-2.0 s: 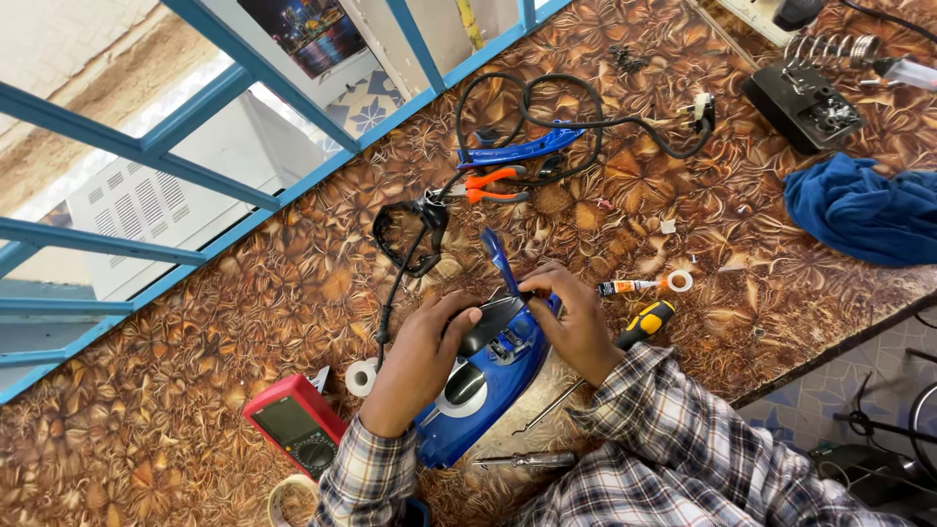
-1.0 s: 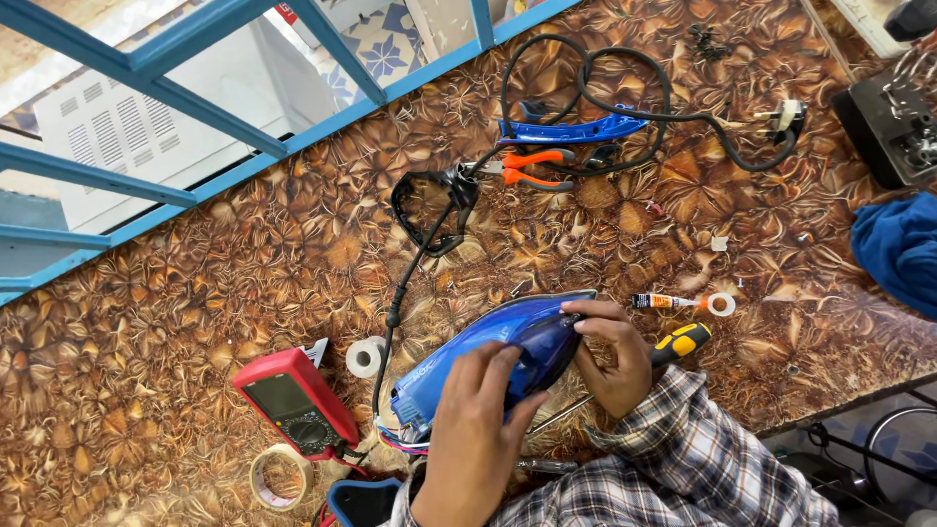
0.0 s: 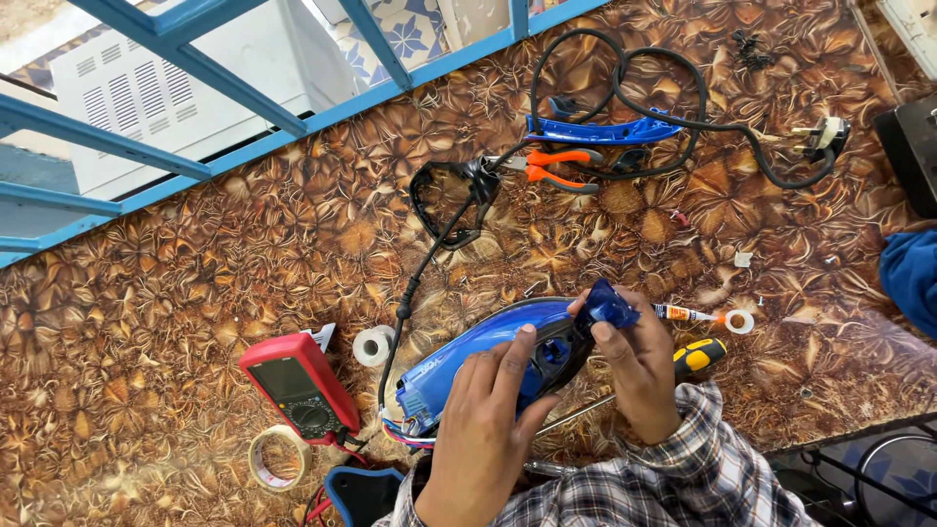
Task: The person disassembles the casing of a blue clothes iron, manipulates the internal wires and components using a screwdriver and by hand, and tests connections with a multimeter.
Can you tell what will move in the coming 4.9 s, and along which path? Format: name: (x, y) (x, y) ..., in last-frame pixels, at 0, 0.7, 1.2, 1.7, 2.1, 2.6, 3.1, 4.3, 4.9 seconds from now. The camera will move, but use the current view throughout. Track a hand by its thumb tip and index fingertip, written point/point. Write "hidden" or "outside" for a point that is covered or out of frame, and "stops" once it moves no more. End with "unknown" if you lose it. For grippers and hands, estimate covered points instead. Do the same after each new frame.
left hand: (556, 404)/(529, 328) (568, 398)/(539, 327) (574, 393)/(549, 326) (569, 390)/(549, 320) (568, 390)/(550, 326) (515, 412)/(495, 353) (518, 406)/(495, 353) (568, 381)/(536, 330) (570, 382)/(536, 326)
right hand: (602, 324)/(590, 299) (630, 312)/(607, 288) (603, 317)/(604, 292) (597, 312)/(589, 304) (595, 314)/(586, 306) (593, 313)/(586, 305) (593, 312)/(585, 303) (597, 308)/(583, 304) (591, 316)/(594, 281)

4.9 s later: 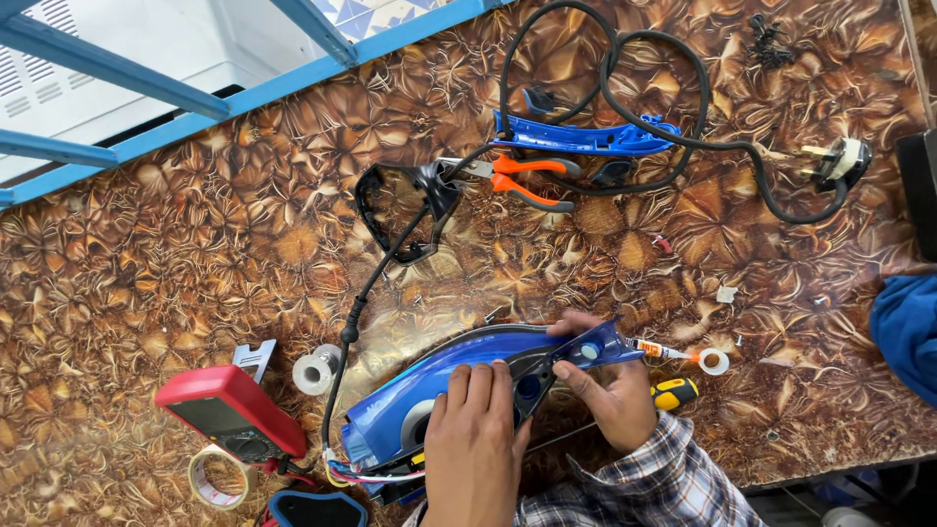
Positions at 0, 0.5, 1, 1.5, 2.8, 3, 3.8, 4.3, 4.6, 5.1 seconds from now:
blue clothes iron: (447, 401) (440, 409) (441, 417) stops
yellow and black screwdriver: (654, 401) (654, 401) (654, 401) (654, 401) (654, 401) (607, 408) (717, 464) (678, 484) (652, 471) outside
small metal screw: (492, 313) (492, 313) (513, 331) (543, 356) hidden hidden hidden hidden hidden hidden
left hand: (534, 425)/(500, 366) (531, 421)/(502, 366) (538, 417)/(503, 375) (531, 406)/(507, 375) (535, 412)/(507, 377) (532, 410)/(504, 379) (508, 388)/(509, 373) (504, 387)/(509, 375) (504, 388)/(509, 369) (505, 410)/(510, 382)
right hand: (560, 365)/(567, 318) (503, 322)/(501, 321) (481, 323)/(483, 323) (541, 376)/(536, 359) (591, 415)/(587, 369) (678, 404)/(636, 363) outside/(924, 487) outside/(880, 504) (703, 481)/(710, 440) outside

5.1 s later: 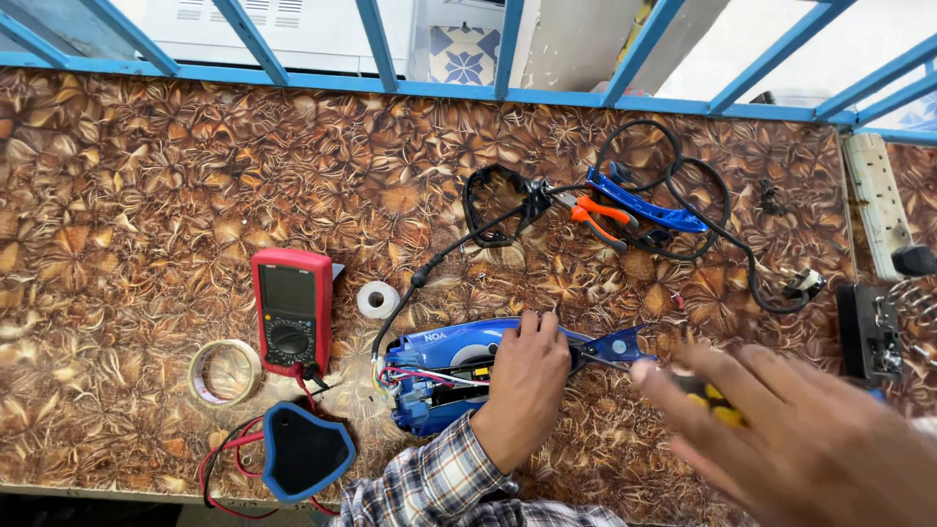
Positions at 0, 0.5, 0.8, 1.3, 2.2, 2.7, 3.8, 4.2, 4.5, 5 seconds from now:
yellow and black screwdriver: (681, 381) (677, 370) (676, 372) (657, 372) (647, 381) (658, 362) (657, 367) (655, 367) (646, 369) (655, 368)
right hand: (668, 450)/(645, 375) (725, 396)/(655, 356) (724, 408)/(653, 363) outside/(630, 373) (681, 475)/(619, 387) (720, 374)/(668, 325) (682, 432)/(644, 364) (703, 424)/(646, 377) (661, 467)/(609, 363) (650, 411)/(666, 336)

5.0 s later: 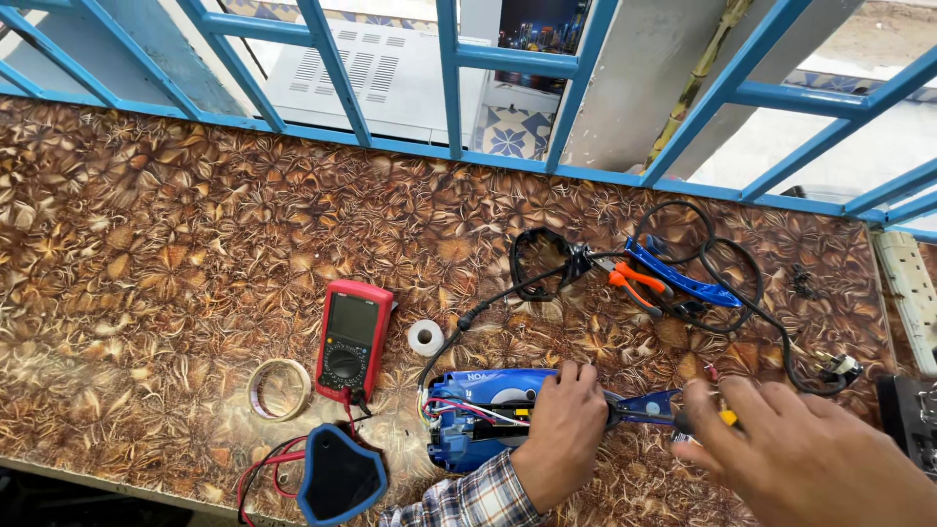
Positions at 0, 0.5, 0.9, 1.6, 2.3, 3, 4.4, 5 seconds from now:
yellow and black screwdriver: (685, 420) (695, 423) (704, 417) (705, 419) (708, 422) (716, 424) (667, 418) (704, 406)
left hand: (579, 443)/(591, 402) (580, 430)/(591, 407) (579, 434)/(590, 405) (583, 423)/(591, 404) (591, 430)/(593, 404) (604, 447)/(597, 399) stops
right hand: (680, 466)/(696, 394) (714, 486)/(660, 410) (736, 450)/(700, 399) (683, 455)/(701, 395) (680, 450)/(703, 394) (683, 458)/(706, 403) (711, 490)/(658, 444) (786, 451)/(669, 413)

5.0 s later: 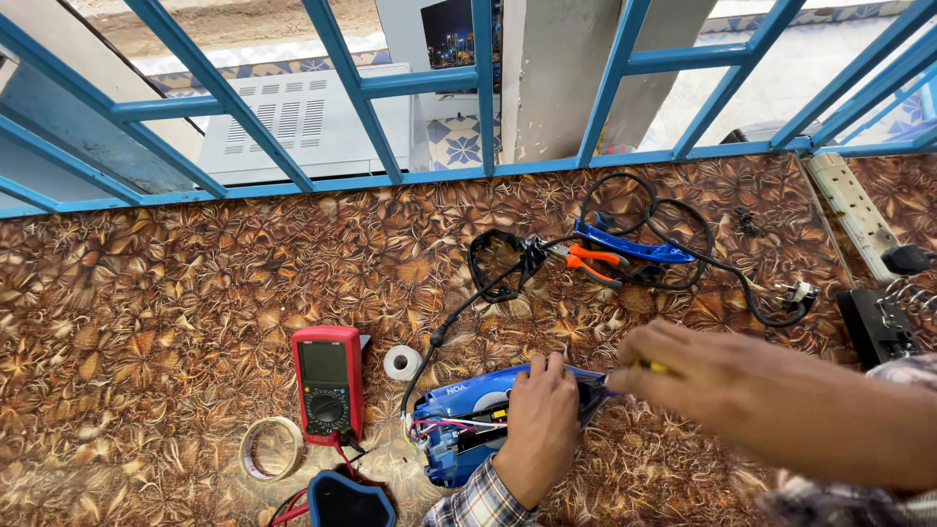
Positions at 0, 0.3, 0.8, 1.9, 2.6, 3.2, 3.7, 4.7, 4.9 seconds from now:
blue clothes iron: (504, 419) (504, 418) (504, 418) (505, 416) (500, 412) (503, 414) (503, 413) (516, 401) (519, 404)
yellow and black screwdriver: (638, 370) (623, 376) (620, 374) (654, 372) (636, 397) (644, 382) (646, 359) (722, 460) (693, 472)
right hand: (719, 395)/(607, 386) (619, 404)/(641, 372) (696, 392)/(597, 391) (616, 401)/(643, 350) (636, 431)/(614, 376) (628, 417)/(634, 363) (606, 360)/(666, 353) (806, 449)/(798, 430) (765, 459)/(753, 443)

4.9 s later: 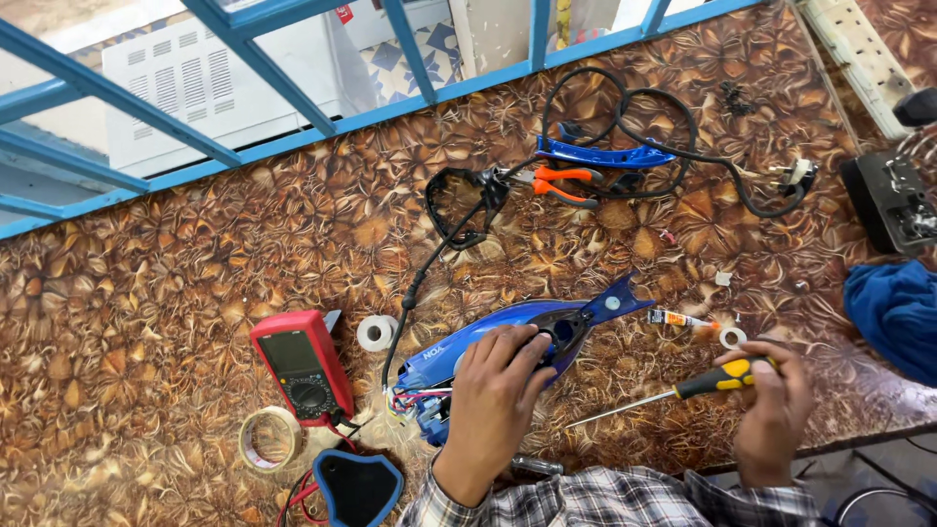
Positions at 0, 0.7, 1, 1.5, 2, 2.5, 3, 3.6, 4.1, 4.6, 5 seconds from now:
blue clothes iron: (488, 365) (490, 370) (490, 372) (490, 378) (469, 387) (460, 381) (480, 376) (465, 378) (440, 396) (457, 380) (464, 371)
yellow and black screwdriver: (687, 388) (668, 392) (665, 389) (661, 395) (665, 406) (661, 400) (664, 400) (670, 397) (672, 391) (659, 400) (648, 405)
left hand: (554, 371)/(547, 339) (552, 366)/(552, 359) (561, 362)/(554, 336) (532, 364)/(527, 337) (441, 424)/(440, 416) (464, 434)/(441, 389) (420, 401)/(434, 371) (381, 398)/(384, 366) (359, 413)/(378, 404) (358, 410)/(372, 374) (362, 408)/(370, 384)
right hand: (760, 364)/(747, 349) (732, 360)/(720, 348) (710, 358)/(710, 352) (699, 362)/(700, 357) (702, 360)/(708, 361) (703, 357)/(710, 361) (704, 352)/(713, 361) (713, 346)/(721, 357) (715, 338)/(726, 348) (719, 362)/(722, 364) (697, 377)/(704, 372)

